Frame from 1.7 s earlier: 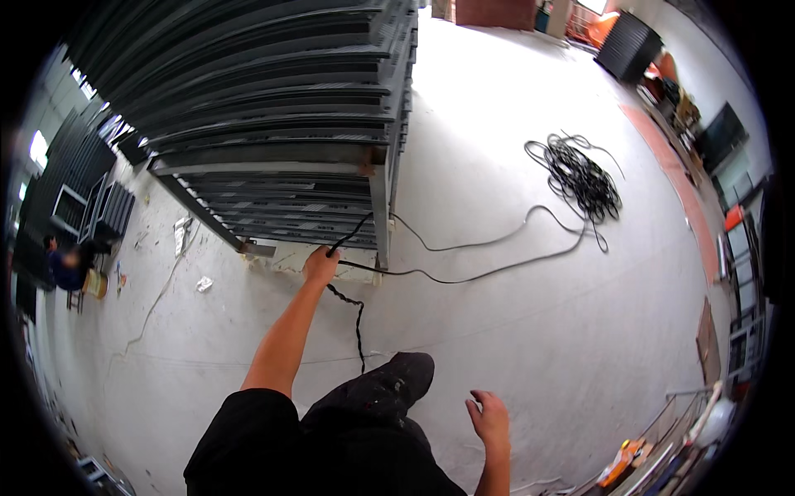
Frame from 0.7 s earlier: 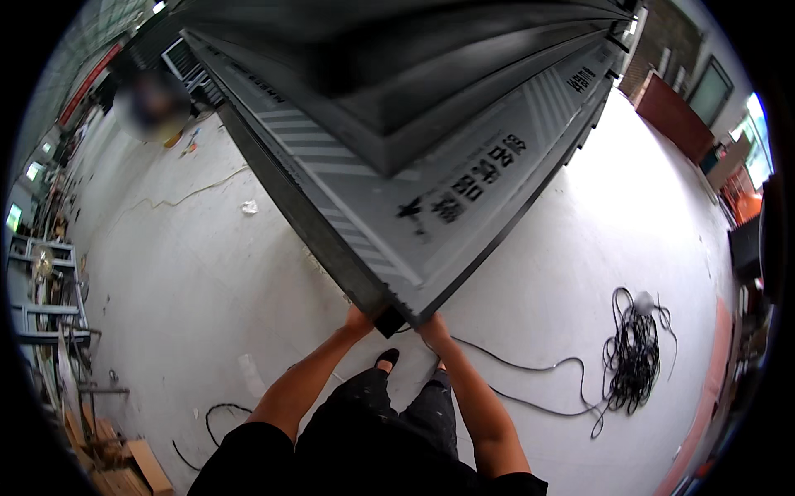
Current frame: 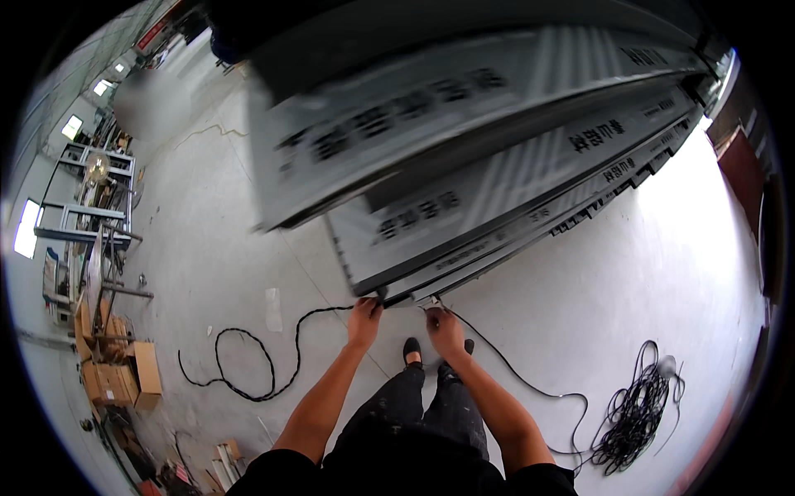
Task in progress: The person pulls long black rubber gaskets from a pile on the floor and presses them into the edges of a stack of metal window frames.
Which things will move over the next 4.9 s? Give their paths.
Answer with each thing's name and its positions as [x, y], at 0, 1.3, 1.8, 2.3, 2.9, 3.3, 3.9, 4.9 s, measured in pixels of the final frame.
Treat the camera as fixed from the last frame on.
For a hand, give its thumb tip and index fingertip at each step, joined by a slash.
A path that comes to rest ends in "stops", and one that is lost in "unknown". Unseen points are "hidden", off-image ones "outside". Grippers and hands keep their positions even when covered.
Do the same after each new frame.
long black rubber gasket strip: [348, 308] [377, 295] [366, 293] [381, 291] [375, 292] [392, 268] [386, 332] [400, 319]
left hand: [379, 308]/[377, 301] [433, 277]/[435, 273] [396, 291]/[390, 286] [417, 273]/[413, 258] [418, 279]/[411, 273] [399, 275]/[398, 278] [389, 363]/[392, 355] [407, 328]/[410, 323]
right hand: [432, 320]/[430, 313] [440, 294]/[441, 290] [454, 318]/[453, 312] [476, 336]/[475, 327] [482, 352]/[482, 350] [504, 361]/[505, 363] [500, 387]/[496, 390] [456, 385]/[456, 387]

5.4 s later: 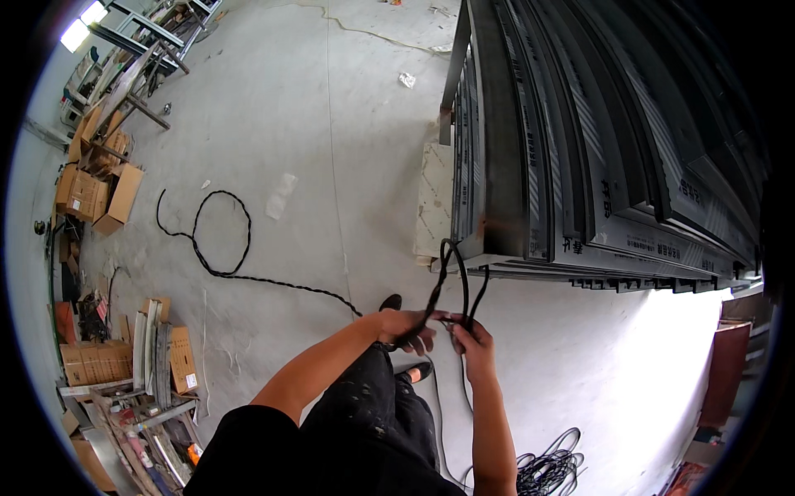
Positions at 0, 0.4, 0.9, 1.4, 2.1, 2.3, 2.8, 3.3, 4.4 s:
long black rubber gasket strip: [439, 285] [405, 260] [421, 281] [446, 316] [444, 293] [422, 268] [410, 263] [442, 298] [432, 259]
left hand: [435, 328]/[444, 327] [364, 268]/[357, 268] [346, 289]/[345, 314] [450, 357]/[455, 356] [434, 264]/[445, 277] [402, 260]/[408, 268] [387, 271]/[397, 274] [390, 278]/[396, 281] [317, 281]/[318, 291]
right hand: [459, 328]/[455, 319] [492, 332]/[486, 326] [480, 348]/[474, 343] [446, 376]/[450, 352] [504, 406]/[493, 409] [504, 389]/[495, 386] [460, 337]/[455, 329] [455, 399]/[443, 403] [478, 470]/[467, 479]

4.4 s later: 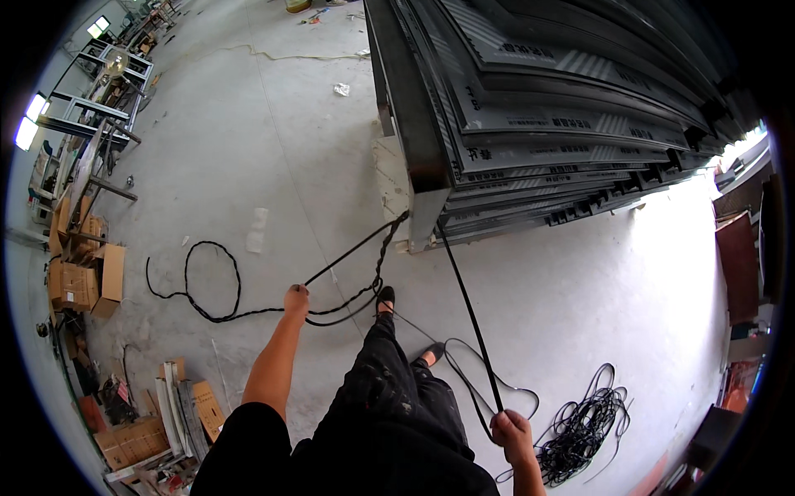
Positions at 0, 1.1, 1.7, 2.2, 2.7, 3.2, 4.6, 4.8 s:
long black rubber gasket strip: [393, 228] [444, 304] [444, 391] [446, 397] [441, 303] [442, 284] [459, 254] [407, 234]
left hand: [303, 285]/[306, 294] [456, 317]/[467, 327] [454, 441]/[462, 450] [462, 472]/[462, 477] [411, 392]/[413, 392] [405, 302]/[411, 309] [377, 295]/[379, 300] [380, 283]/[382, 286]
right hand: [502, 414]/[494, 427] outside outside/[461, 495] [471, 443]/[455, 437] [527, 382]/[510, 387] [540, 421]/[521, 423] [568, 352]/[559, 357] [590, 365]/[586, 375]

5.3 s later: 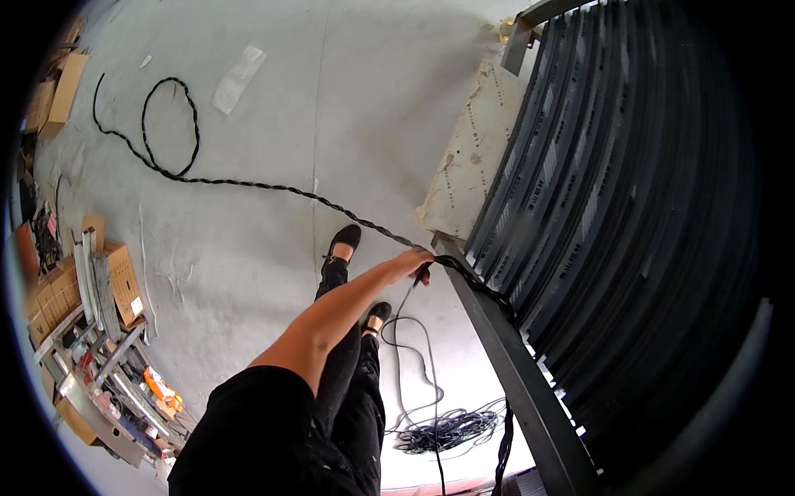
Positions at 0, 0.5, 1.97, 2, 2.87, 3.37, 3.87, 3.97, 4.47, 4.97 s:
long black rubber gasket strip: [455, 265] [460, 338] hidden hidden outside outside outside outside outside outside
left hand: [433, 256]/[431, 266] [44, 124]/[36, 165] unknown
right hand: outside [512, 459]/[510, 450] [473, 470]/[460, 458] [466, 472]/[454, 461] outside outside outside outside outside outside

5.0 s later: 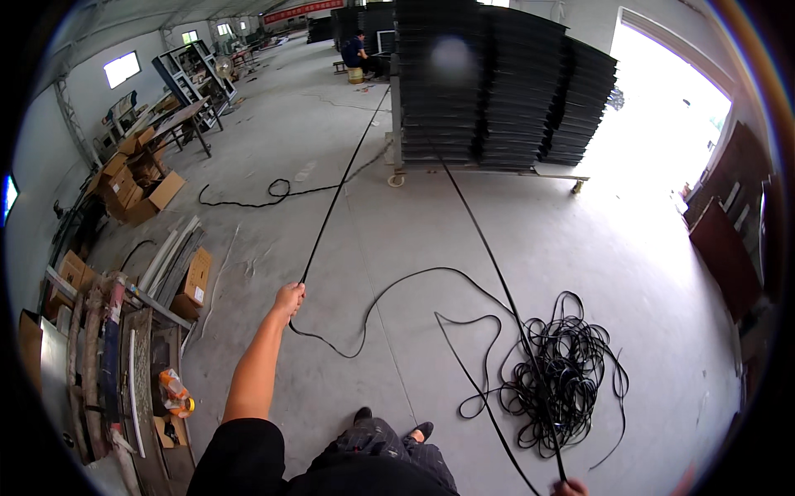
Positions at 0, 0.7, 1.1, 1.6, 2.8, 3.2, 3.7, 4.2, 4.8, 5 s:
long black rubber gasket strip: [358, 149] [330, 173] [313, 219] [330, 254] [371, 296] [370, 255] [438, 219] [415, 193] [409, 174] [399, 170]
left hand: [300, 285]/[300, 296] [275, 329]/[273, 339] [250, 445]/[252, 452] [281, 423]/[281, 430] [398, 456]/[401, 462] [384, 445]/[392, 445] [346, 391]/[353, 398] [360, 301]/[365, 306] [331, 263]/[334, 265] [321, 221]/[324, 223]
right hand: [559, 475]/[550, 478] outside [454, 405]/[443, 407] unknown

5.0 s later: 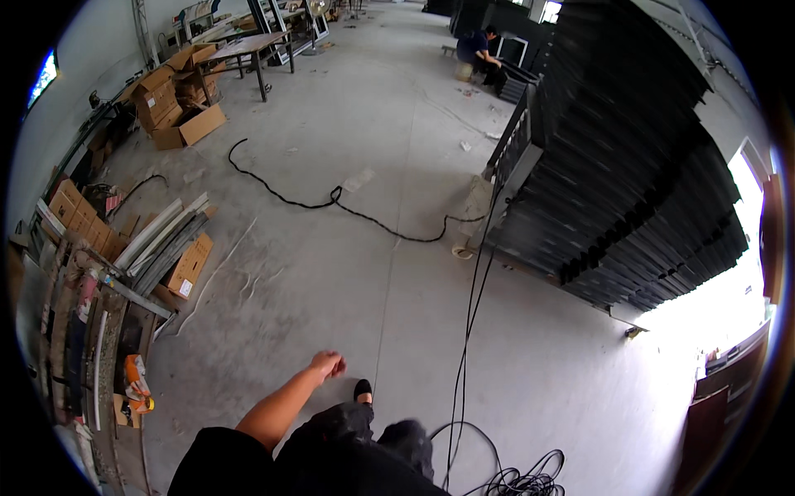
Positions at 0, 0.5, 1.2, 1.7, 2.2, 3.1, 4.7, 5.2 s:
long black rubber gasket strip: [477, 285] [477, 285] [477, 285] [477, 285] [471, 243] [452, 197] [344, 150] [348, 120]
left hand: [340, 357]/[342, 363] [311, 342]/[314, 344] [344, 248]/[346, 253] [344, 191]/[345, 195] [377, 201]/[378, 206] [410, 106]/[416, 108] unknown
right hand: [462, 494]/[460, 495] [463, 354]/[462, 355] [448, 226]/[448, 230] [469, 206]/[471, 209] [480, 227]/[485, 227] [420, 104]/[418, 98] [369, 153]/[370, 143] [385, 108]/[386, 110]

